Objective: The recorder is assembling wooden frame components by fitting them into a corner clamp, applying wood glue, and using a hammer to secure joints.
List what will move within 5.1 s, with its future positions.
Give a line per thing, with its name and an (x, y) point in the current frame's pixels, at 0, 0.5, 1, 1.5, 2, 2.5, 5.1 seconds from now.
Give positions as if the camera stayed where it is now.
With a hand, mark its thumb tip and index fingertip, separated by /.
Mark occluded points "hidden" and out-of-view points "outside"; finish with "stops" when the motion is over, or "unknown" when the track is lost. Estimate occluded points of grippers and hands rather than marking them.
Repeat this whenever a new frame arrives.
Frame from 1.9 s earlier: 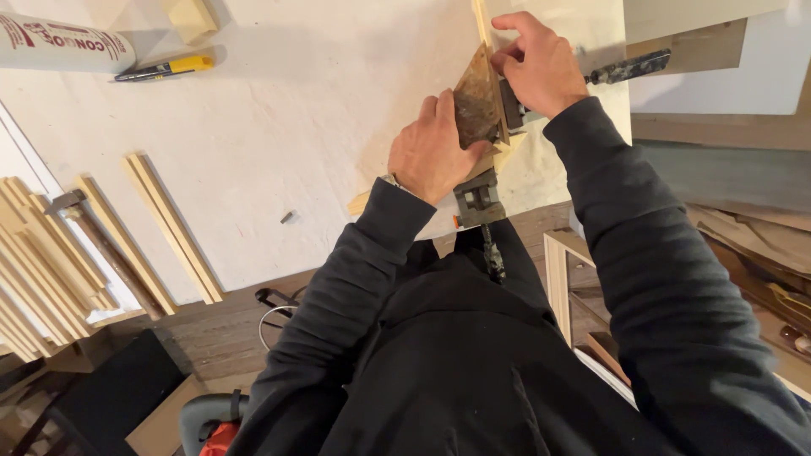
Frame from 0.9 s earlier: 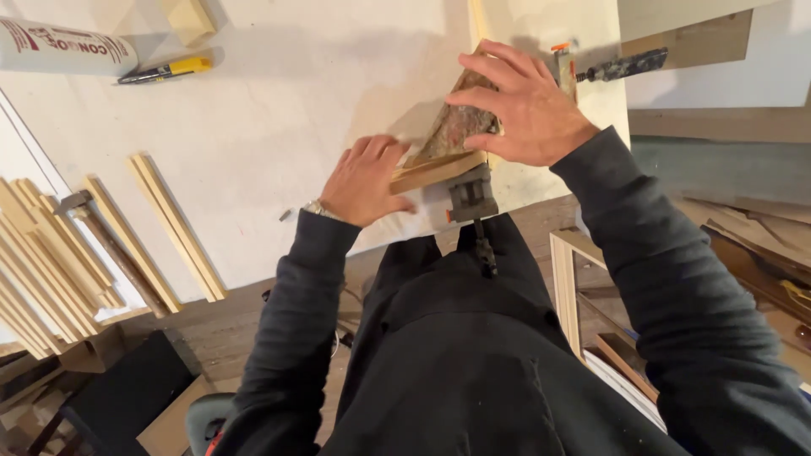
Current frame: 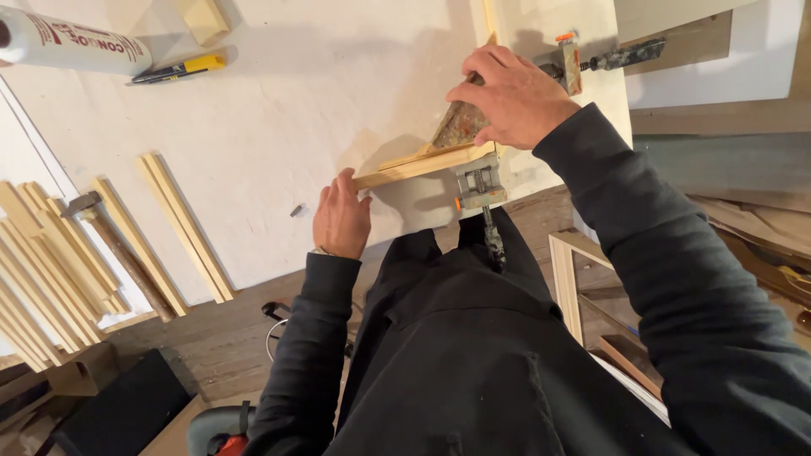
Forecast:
metal corner clamp: (471, 127) (467, 118) (499, 99) (493, 97) (497, 94) (492, 106) (549, 92)
thick mitred wooden piece: (424, 166) (459, 156) (598, 86) stops
left hand: (368, 203)/(350, 171) (403, 177)/(404, 147) (504, 114)/(463, 50) (498, 115)/(465, 55) (504, 114)/(469, 49) (505, 118)/(469, 58) unknown
right hand: (477, 144)/(453, 97) (479, 124)/(471, 71) (502, 238)/(524, 220) (505, 221)/(488, 234) (514, 214)/(491, 236) (511, 228)/(490, 235) (669, 50)/(674, 22)

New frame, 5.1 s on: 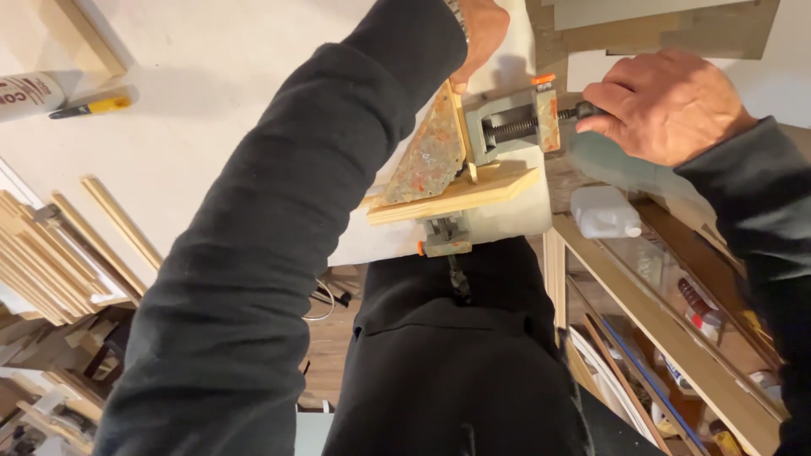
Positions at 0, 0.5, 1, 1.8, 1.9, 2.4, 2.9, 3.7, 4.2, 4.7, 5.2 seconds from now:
metal corner clamp: (446, 158) (446, 149) (487, 129) (522, 118) (532, 131) (490, 133) (485, 127) (474, 133) (474, 133) (448, 123) (438, 124)
thick mitred wooden piece: (454, 199) (454, 199) (454, 199) (454, 199) (454, 199) (454, 199) (454, 199) (454, 199) (434, 189) stops
long thin wooden frame strip: hidden (461, 102) outside (465, 22) stops
short thin wooden frame strip: (378, 200) (378, 200) (378, 200) (378, 200) (378, 200) (378, 200) (427, 174) (430, 175) (427, 174) (411, 160) (403, 160)
right hand: (584, 131)/(597, 94) (596, 98)/(603, 88) (573, 101)/(575, 81) (594, 88)/(617, 76) (604, 83)/(624, 70) (534, 257)/(528, 247) (467, 245)/(476, 261) (481, 223)/(556, 183) (453, 209)/(487, 167) (499, 253)/(496, 248) (474, 257)/(498, 258)

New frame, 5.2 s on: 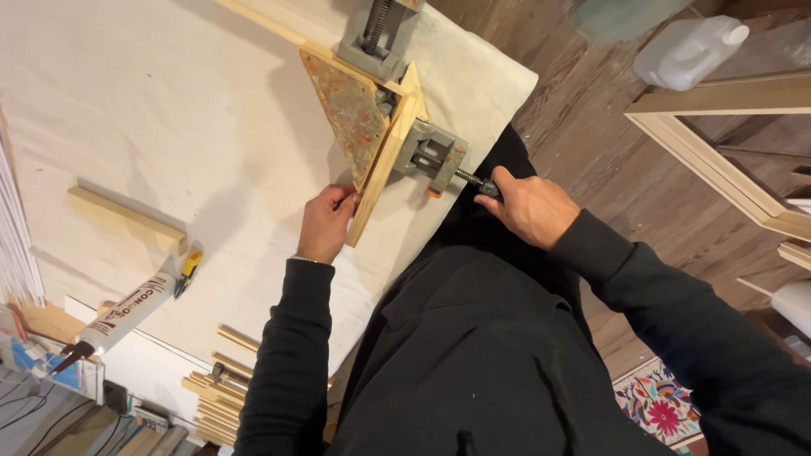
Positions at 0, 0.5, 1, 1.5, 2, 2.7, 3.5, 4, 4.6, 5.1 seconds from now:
metal corner clamp: (373, 115) (368, 114) (369, 114) (391, 103) (392, 85) (399, 78) (408, 70) (403, 69) (348, 106) (319, 143)
thick mitred wooden piece: (387, 157) (387, 157) (387, 157) (387, 157) (387, 157) (387, 157) (397, 124) (364, 172) (310, 219) (310, 219)
long thin wooden frame strip: (300, 41) (300, 41) (300, 41) (300, 41) (300, 41) (300, 41) (308, 20) hidden hidden hidden
short thin wooden frame strip: (375, 162) (372, 162) (375, 162) (386, 156) hidden hidden hidden (364, 155) (318, 196) (318, 196)
small strip of brad nails: (299, 293) (299, 293) (299, 293) (299, 293) (299, 293) (299, 293) (299, 293) (299, 293) (308, 283) (343, 309)
left hand: (356, 195)/(359, 198) (353, 195)/(358, 195) (356, 195)/(359, 195) (361, 178)/(349, 154) (421, 130)/(363, 92) (422, 119)/(364, 92) (419, 126)/(371, 106) (293, 298)/(282, 296) (305, 296)/(298, 293) (330, 322)/(323, 323)
right hand: (478, 201)/(505, 190) (477, 202)/(499, 192) (468, 198)/(491, 195) (470, 201)/(488, 195) (478, 184)/(494, 178) (479, 158)/(500, 155) (488, 78)/(494, 67) (466, 177)/(481, 118) (420, 202)/(425, 149) (360, 286)/(362, 276)

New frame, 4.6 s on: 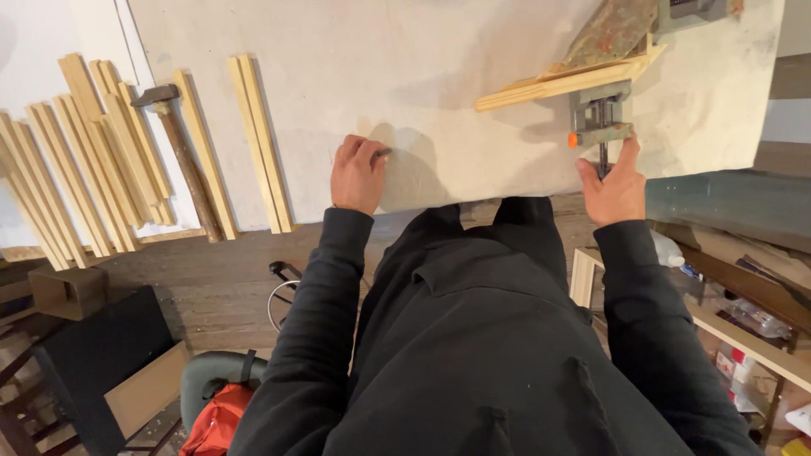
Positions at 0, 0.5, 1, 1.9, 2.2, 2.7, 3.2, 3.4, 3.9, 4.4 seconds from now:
wooden-handled hammer: (184, 161) (184, 161) (184, 161) (184, 161) (184, 161) (184, 161) (184, 161) (184, 161) (182, 153) (490, 135)
small strip of brad nails: (383, 152) (483, 190) (500, 181) (494, 181) (491, 172) (463, 133) (407, 96) stops
left hand: (383, 159)/(381, 151) (475, 190)/(479, 183) (489, 186)/(496, 173) (488, 183)/(494, 170) (485, 175)/(487, 164) (456, 133)/(451, 127) (350, 129)/(341, 132) (213, 150)/(209, 153) (191, 162)/(188, 166) (467, 189)/(471, 176)
right hand: (581, 165)/(632, 128) (518, 183)/(509, 179) (515, 176)/(504, 186) (503, 181)/(522, 175) (498, 170)/(521, 166) (473, 127)/(488, 118) (384, 28)/(390, 33) (379, 72)/(404, 80) (440, 151)/(460, 156) (531, 163)/(514, 132)

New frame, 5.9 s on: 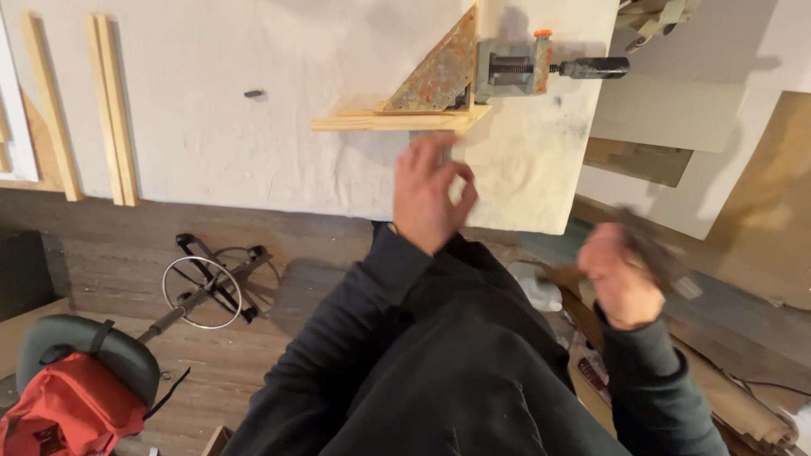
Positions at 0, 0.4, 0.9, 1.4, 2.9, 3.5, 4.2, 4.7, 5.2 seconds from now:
wooden-handled hammer: (621, 247) (600, 219) (592, 205) (588, 194) (512, 164) (509, 160) (536, 170) (539, 160) (523, 168)
left hand: (467, 185)/(466, 178) (466, 117)/(466, 123) (468, 113)/(468, 117) (465, 115)/(465, 118) (461, 107)/(460, 110) (460, 105)/(459, 110) (473, 65)/(455, 51) (482, 68)/(462, 48) (482, 68)/(461, 53)
right hand: (585, 242)/(581, 260) (640, 222)/(621, 250) (625, 206)/(610, 242) (624, 199)/(612, 235) (517, 231)/(527, 189) (516, 226)/(529, 185) (537, 242)/(552, 205) (536, 232)/(552, 194) (533, 234)/(543, 195)

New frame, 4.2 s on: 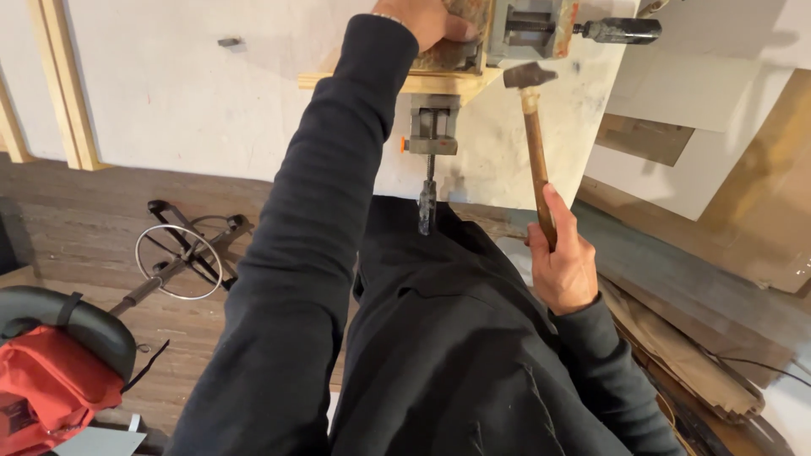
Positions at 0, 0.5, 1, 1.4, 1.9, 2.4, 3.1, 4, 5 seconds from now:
metal corner clamp: (463, 48) (463, 48) (463, 48) (463, 48) (463, 48) (463, 48) (463, 48) (463, 48) (419, 134)
thick mitred wooden piece: (418, 85) (418, 85) (418, 85) (418, 85) (418, 85) (418, 85) (418, 85) (418, 85) (354, 104)
long thin wooden frame strip: hidden hidden hidden hidden hidden hidden outside outside (499, 96)
short thin wooden frame strip: (361, 53) (361, 53) (361, 53) (361, 53) (361, 53) (361, 53) (361, 53) (361, 53) (367, 117)
wooden-handled hammer: (537, 152) (541, 141) (524, 150) (515, 152) (509, 150) (528, 156) (333, 82) hidden hidden
left hand: (473, 33)/(454, 17) (483, 36)/(462, 13) (483, 36)/(461, 19) (479, 37)/(459, 18) (477, 41)/(454, 21) (477, 37)/(461, 15) (354, 120)/(350, 74) unknown
right hand: (535, 229)/(552, 190) (534, 219)/(554, 179) (531, 221)/(544, 180) (524, 214)/(537, 175) (519, 214)/(532, 178) (526, 220)/(546, 180) (392, 197)/(399, 171) (566, 106)/(591, 68) (503, 236)/(519, 217)

